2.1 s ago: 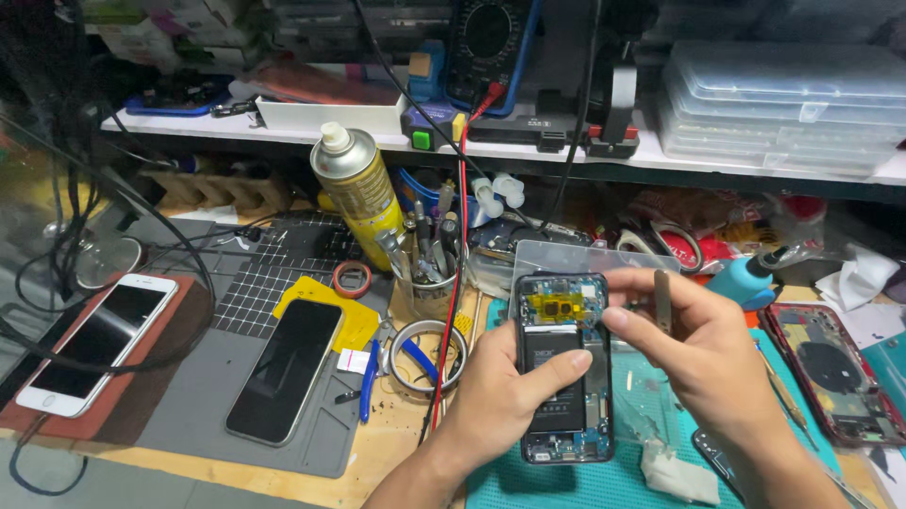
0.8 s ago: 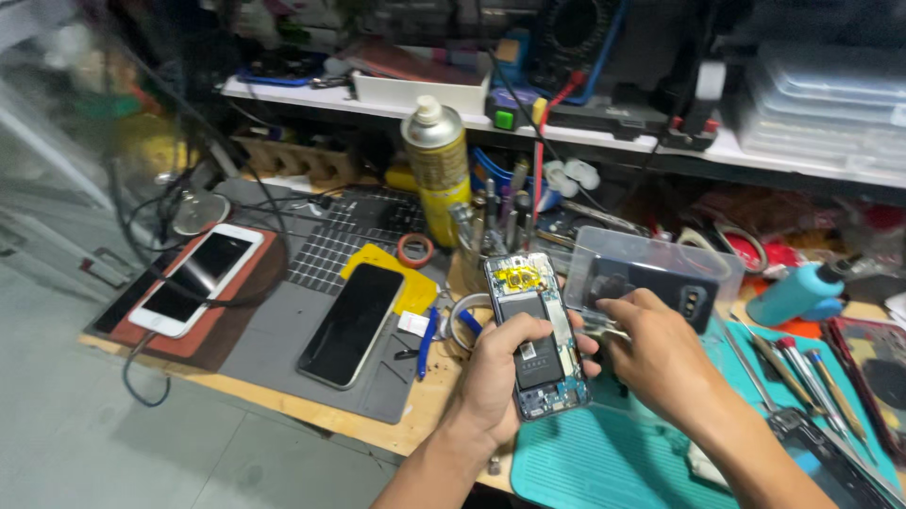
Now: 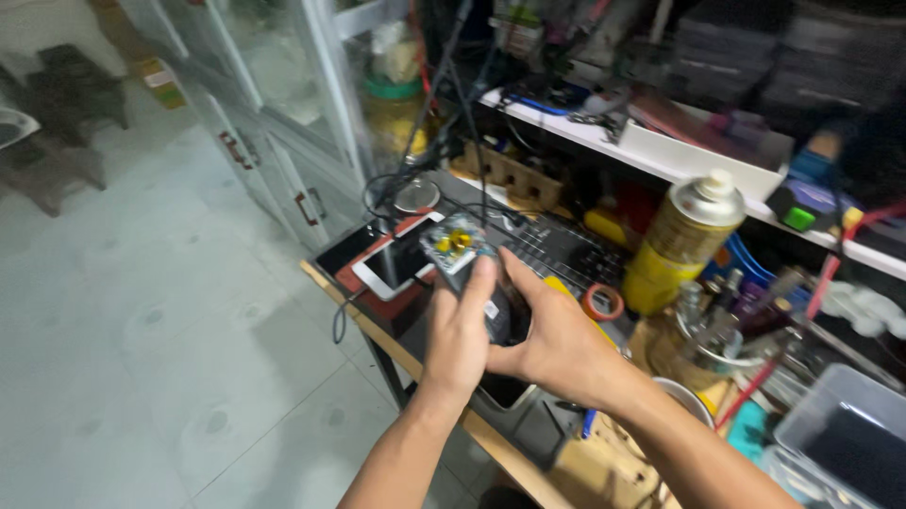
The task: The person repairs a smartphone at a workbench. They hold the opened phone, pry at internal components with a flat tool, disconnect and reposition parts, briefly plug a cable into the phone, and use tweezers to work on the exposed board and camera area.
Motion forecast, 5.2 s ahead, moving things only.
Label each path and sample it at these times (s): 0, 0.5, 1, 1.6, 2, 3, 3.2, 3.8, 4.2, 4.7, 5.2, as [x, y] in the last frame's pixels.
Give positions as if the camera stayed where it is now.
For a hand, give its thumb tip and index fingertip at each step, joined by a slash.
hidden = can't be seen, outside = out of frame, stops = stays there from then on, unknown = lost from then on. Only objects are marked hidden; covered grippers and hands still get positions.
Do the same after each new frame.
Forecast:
opened black smartphone with yellow tape: [474, 280] [494, 287] [503, 292] [503, 308] [510, 252] [659, 266] [707, 266] [738, 258] [849, 249] [843, 243] [779, 241]
black charging cable: hidden [397, 169] [397, 174] [319, 123] [350, 132] [491, 200] [488, 206] [699, 420] [691, 339] [679, 316] [654, 312]
left hand: [473, 262]/[493, 257] [400, 179]/[378, 137] [401, 165]/[389, 169] [323, 140]/[316, 135] [350, 65]/[341, 34] [442, 139]/[438, 121] [491, 178]/[479, 158] [668, 405]/[700, 382] [687, 353]/[688, 330] [669, 328]/[678, 302] [654, 318]/[645, 320]
right hand: [481, 354]/[502, 256] [506, 328]/[528, 278] [519, 338]/[538, 288] [520, 350]/[529, 284] [508, 300]/[522, 263] [668, 268]/[589, 261] [737, 262]/[628, 262] [725, 260]/[677, 258] [838, 233]/[759, 235] [815, 228]/[759, 236] [716, 241]/[721, 239]

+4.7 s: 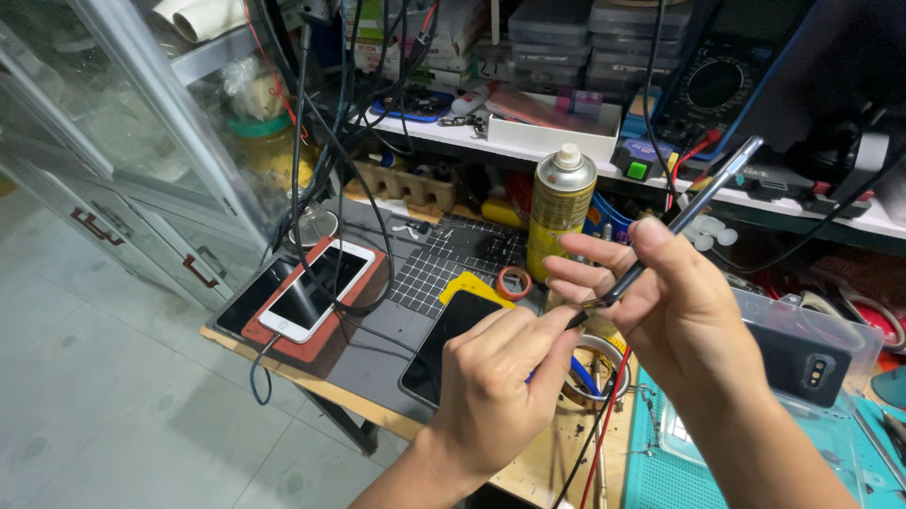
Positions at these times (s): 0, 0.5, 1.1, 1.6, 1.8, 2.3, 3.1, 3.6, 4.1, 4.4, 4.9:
opened black smartphone with yellow tape: [677, 226] [634, 230] [594, 238] [544, 275] [536, 286] [560, 281] [528, 276] [538, 266] [548, 265] stops
black charging cable: [573, 321] [555, 319] [524, 350] [524, 424] [526, 429] [558, 426] [544, 414] [540, 411] [538, 420] [536, 414] [535, 411]
left hand: [569, 334]/[569, 310] [556, 324]/[550, 329] [544, 333]/[539, 320] [499, 273]/[493, 241] [511, 275]/[523, 250] [577, 290]/[580, 271] [534, 259]/[534, 246] [535, 268]/[541, 238] [517, 280]/[517, 244] [512, 275]/[507, 241] [515, 276]/[515, 242]
right hand: [654, 219]/[618, 231] [587, 242]/[593, 237] [570, 257]/[554, 222] [534, 290]/[507, 263] [524, 295]/[509, 281] [553, 312]/[560, 257] [550, 326]/[545, 265] [559, 316]/[551, 272] [575, 288]/[549, 283] stops

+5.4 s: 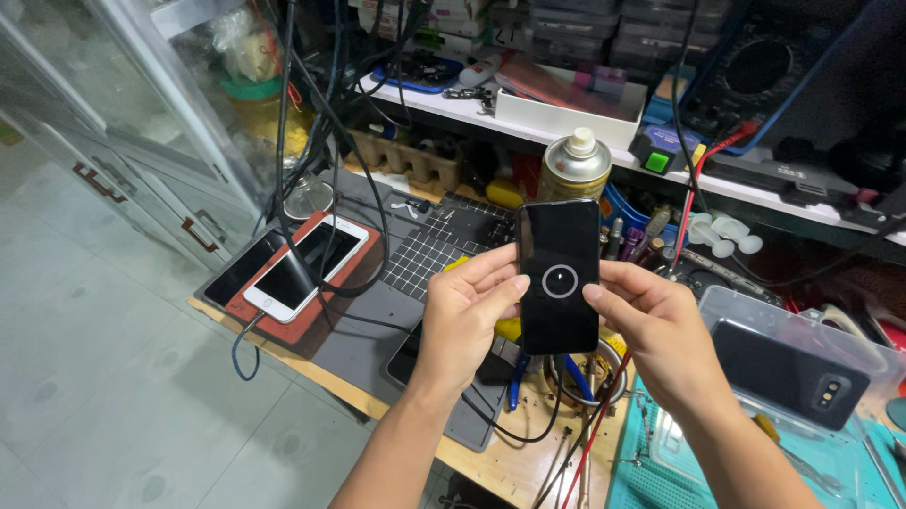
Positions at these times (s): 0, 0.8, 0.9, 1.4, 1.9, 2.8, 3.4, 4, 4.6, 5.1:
opened black smartphone with yellow tape: [559, 277] [686, 396] [690, 412] [684, 413] [676, 396] [686, 411] [673, 419] [705, 405] [686, 370] [424, 274]
black charging cable: [521, 438] [534, 494] [535, 495] [545, 489] [557, 481] [479, 432] [495, 440] [475, 425] [478, 421] [480, 407]
left hand: [523, 281]/[529, 246] [659, 376]/[678, 354] [666, 387]/[685, 364] [651, 386]/[663, 359] [635, 382]/[650, 337] [664, 412]/[661, 345] [651, 347]/[658, 327] [706, 465]/[681, 335] [692, 413]/[645, 289] [426, 280]/[442, 227]
right hand: [591, 291]/[576, 272] [727, 390]/[735, 432] [737, 405]/[745, 450] [735, 412]/[736, 447] [708, 420]/[706, 451] [714, 431]/[711, 461] [733, 375]/[720, 381] [730, 404]/[731, 420] [766, 393]/[748, 397] [487, 354]/[486, 342]

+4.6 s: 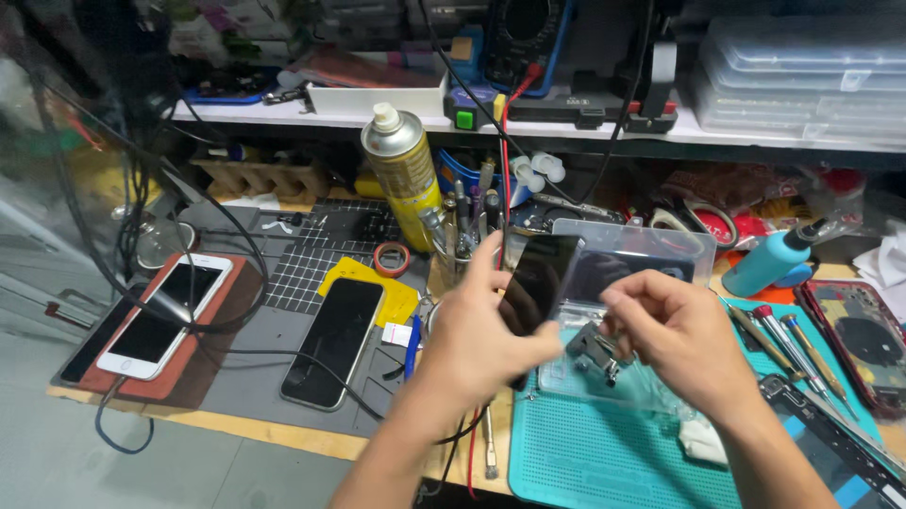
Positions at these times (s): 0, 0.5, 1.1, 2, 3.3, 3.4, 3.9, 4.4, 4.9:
opened black smartphone with yellow tape: [537, 297] [268, 279] [189, 307] [333, 327] [318, 347] [320, 347] [327, 321] [399, 316] [573, 339]
black charging cable: [361, 403] [395, 381] [338, 313] [344, 334] stops
left hand: [549, 333]/[494, 236] [267, 284]/[277, 229] [183, 290]/[194, 257] [339, 310]/[355, 301] [330, 325]/[361, 321] [332, 326]/[361, 320] [343, 298]/[362, 286] [425, 302]/[439, 268] [598, 326]/[617, 300]
right hand: [610, 297]/[602, 306] [359, 338]/[360, 327] [285, 329]/[281, 321] [364, 285]/[350, 257] [384, 330]/[360, 304] [379, 327]/[357, 303] [389, 264]/[389, 260] [456, 269]/[464, 248] [672, 359]/[678, 338]

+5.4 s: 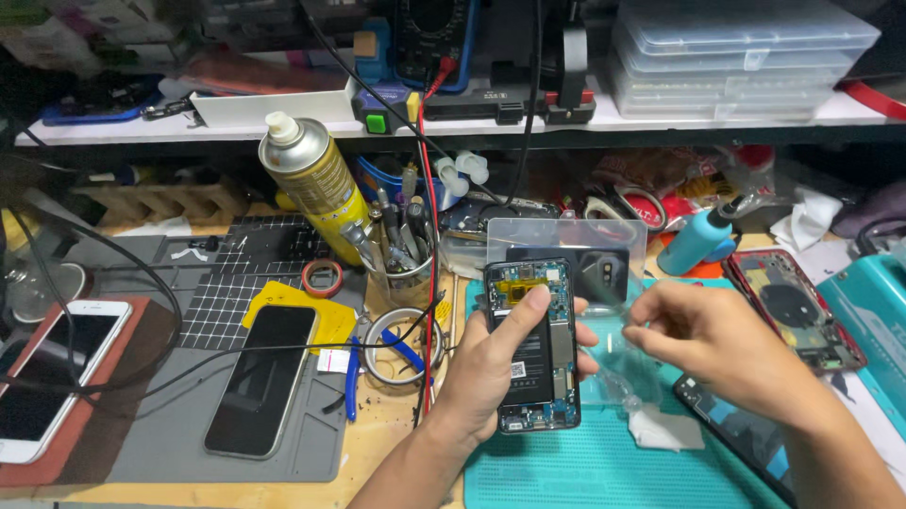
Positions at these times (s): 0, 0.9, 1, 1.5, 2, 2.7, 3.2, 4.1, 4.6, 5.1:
metal tweezers: [631, 314] [676, 274] [675, 271] [666, 273] [649, 267] [646, 270] [632, 268] [633, 273] [628, 274] [666, 244]
left hand: [539, 290]/[578, 305] [562, 305]/[586, 307] [564, 306]/[587, 309] [570, 315]/[591, 308] [563, 319]/[580, 321] [559, 322]/[579, 315] [566, 334]/[578, 326] [559, 337]/[582, 330] [552, 339]/[570, 328] [517, 300]/[565, 311]
right hand: [631, 340]/[637, 333] [635, 295]/[629, 274] [630, 292]/[626, 274] [621, 293]/[614, 279] [613, 286]/[604, 282] [605, 295]/[599, 284] [606, 283]/[600, 281] [603, 290]/[596, 285] [598, 290]/[592, 286] [653, 249]/[622, 270]

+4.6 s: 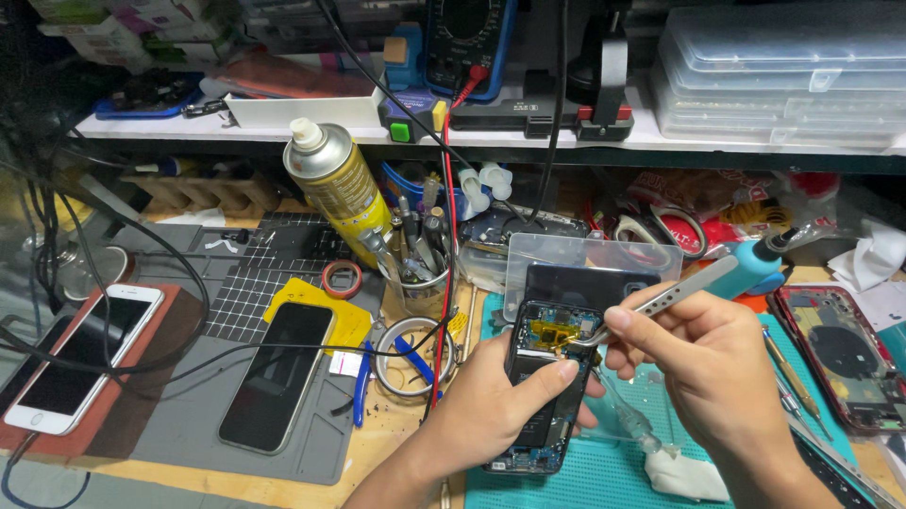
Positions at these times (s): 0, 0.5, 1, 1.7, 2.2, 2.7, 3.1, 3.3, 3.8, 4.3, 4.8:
opened black smartphone with yellow tape: [545, 387] [544, 359] [565, 355] [559, 353] [553, 357] [529, 369] [527, 374] [524, 374] [517, 372] [515, 365] [528, 354]
metal tweezers: [660, 303] [704, 277] [594, 321] [579, 322] [588, 320] [586, 334] [589, 323] [588, 323] [589, 319] [627, 296] [595, 290]
left hand: [569, 366]/[590, 355] [536, 319]/[586, 335] [538, 327]/[564, 332] [542, 333]/[571, 325] [532, 322]/[563, 320] [549, 337]/[578, 326] [557, 344]/[577, 339] [555, 343]/[577, 340] [546, 344]/[573, 344] [537, 331]/[566, 332] [548, 320]/[557, 296]
right hand: [626, 315]/[619, 310] [690, 278]/[652, 298] [571, 323]/[574, 305] [562, 319]/[572, 307] [578, 322]/[577, 305] [582, 340]/[563, 303] [580, 336]/[568, 310] [581, 334]/[569, 311] [575, 333]/[565, 317] [588, 329]/[581, 277] [561, 313]/[557, 305]

